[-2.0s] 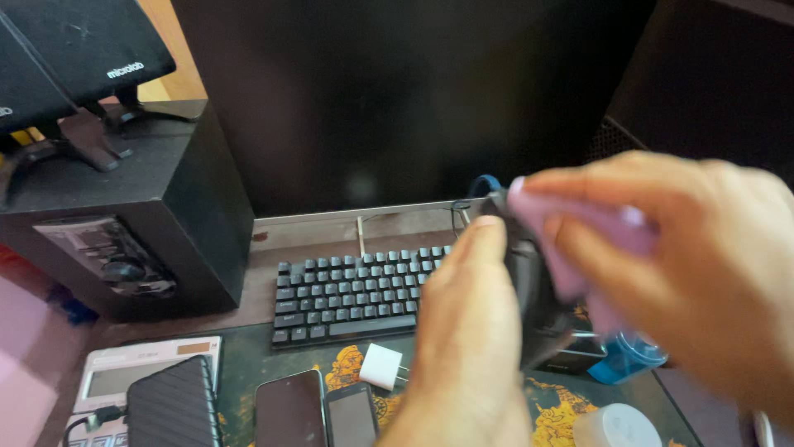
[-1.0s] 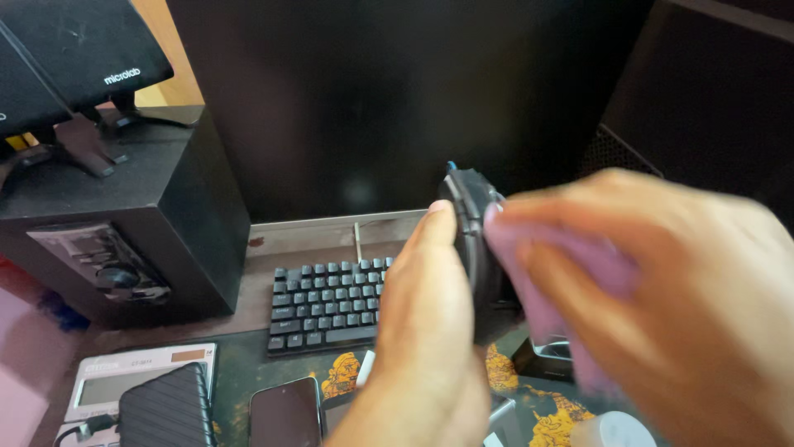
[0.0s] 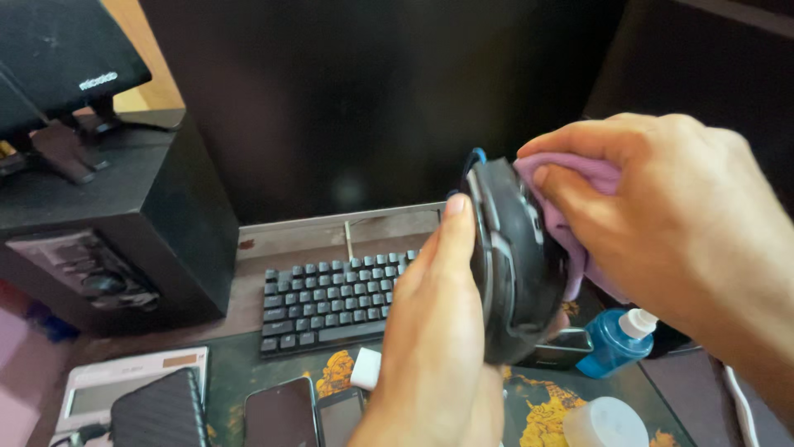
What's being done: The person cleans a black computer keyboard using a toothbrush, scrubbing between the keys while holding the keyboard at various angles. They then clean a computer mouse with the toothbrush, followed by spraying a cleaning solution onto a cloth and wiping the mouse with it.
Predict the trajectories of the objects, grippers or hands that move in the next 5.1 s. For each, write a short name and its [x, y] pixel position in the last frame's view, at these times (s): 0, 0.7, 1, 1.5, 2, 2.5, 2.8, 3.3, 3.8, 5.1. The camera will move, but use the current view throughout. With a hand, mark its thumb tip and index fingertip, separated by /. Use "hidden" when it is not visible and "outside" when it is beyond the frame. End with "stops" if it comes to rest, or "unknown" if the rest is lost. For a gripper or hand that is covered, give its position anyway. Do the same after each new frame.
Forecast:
black computer mouse: [519, 261] [480, 242] [532, 253] [551, 251] [527, 244] [483, 202] [506, 207] [501, 221] [464, 223] [431, 210]
purple cleaning cloth: [573, 205] [577, 277] [548, 158] [585, 184] [567, 209] [579, 282] [608, 245] [584, 274] [565, 265] [490, 248]
left hand: [455, 200]/[525, 206] [413, 189]/[488, 200] [461, 187]/[527, 201] [489, 147]/[499, 141] [470, 149]/[479, 144] [420, 139]/[466, 148] [447, 146]/[489, 159] [443, 167]/[464, 162] [403, 162]/[469, 183] [381, 162]/[441, 170]
right hand: [551, 179]/[539, 156] [541, 249]/[518, 223] [517, 157]/[500, 133] [548, 189]/[533, 141] [560, 228]/[526, 178] [553, 277]/[515, 236] [564, 221]/[555, 179] [552, 276]/[528, 218] [533, 241]/[515, 211] [475, 232]/[457, 208]

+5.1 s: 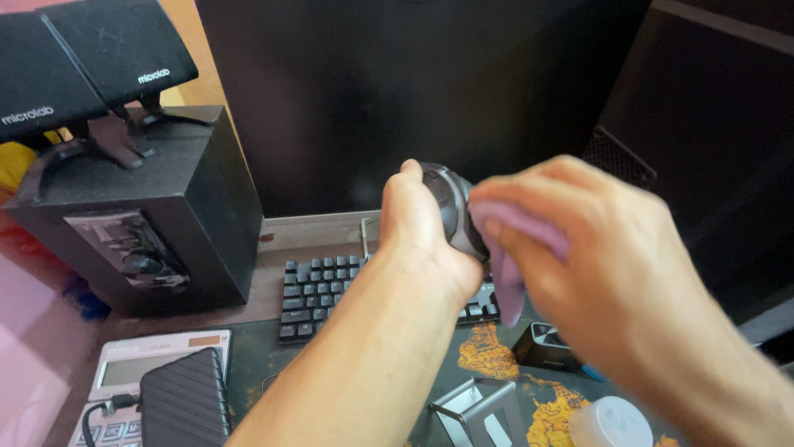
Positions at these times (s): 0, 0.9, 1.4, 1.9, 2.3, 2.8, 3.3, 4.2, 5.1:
black computer mouse: [452, 209] [484, 220] [471, 196] [486, 224] [460, 202] [497, 234] [488, 226] [479, 205] [486, 216]
purple cleaning cloth: [511, 242] [495, 171] [592, 251] [551, 227] [546, 304] [552, 214] [541, 214] [530, 239] [576, 268]
left hand: [406, 162]/[462, 171] [424, 168]/[466, 175] [404, 172]/[471, 166] [422, 170]/[470, 177] [412, 166]/[459, 166] [472, 175]/[476, 179] [460, 162]/[462, 170] [452, 143]/[440, 168] [449, 132]/[445, 172]
right hand: [498, 226]/[481, 204] [480, 177]/[461, 150] [584, 218]/[572, 179] [539, 190]/[521, 185] [535, 269]/[518, 233] [537, 182]/[529, 175] [531, 185]/[513, 180] [525, 238]/[504, 202] [612, 230]/[580, 232]

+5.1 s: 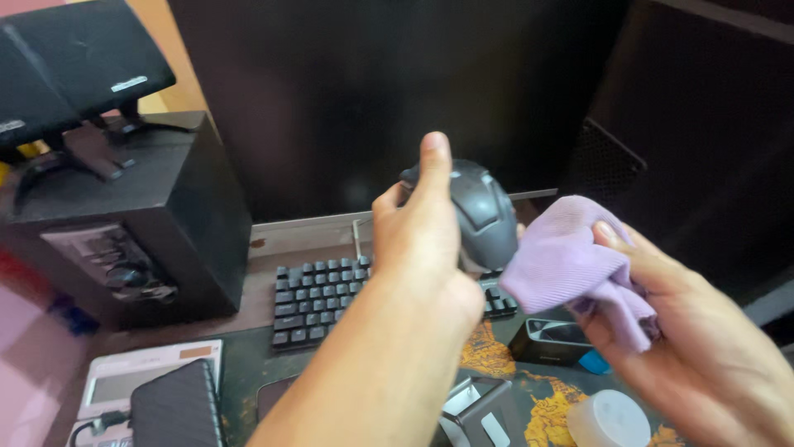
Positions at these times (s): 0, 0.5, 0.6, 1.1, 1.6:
black computer mouse: [479, 214] [482, 226] [468, 221] [458, 239] [475, 246]
purple cleaning cloth: [573, 263] [544, 248] [528, 235] [508, 244] [563, 176]
left hand: [437, 130]/[436, 170] [441, 148]/[450, 160] [444, 154]/[446, 159] [433, 164]/[438, 170] [426, 182]/[461, 199]
right hand: [607, 223]/[576, 226] [522, 220]/[513, 194] [517, 207]/[507, 193] [500, 203]/[485, 189] [541, 130]/[517, 148]

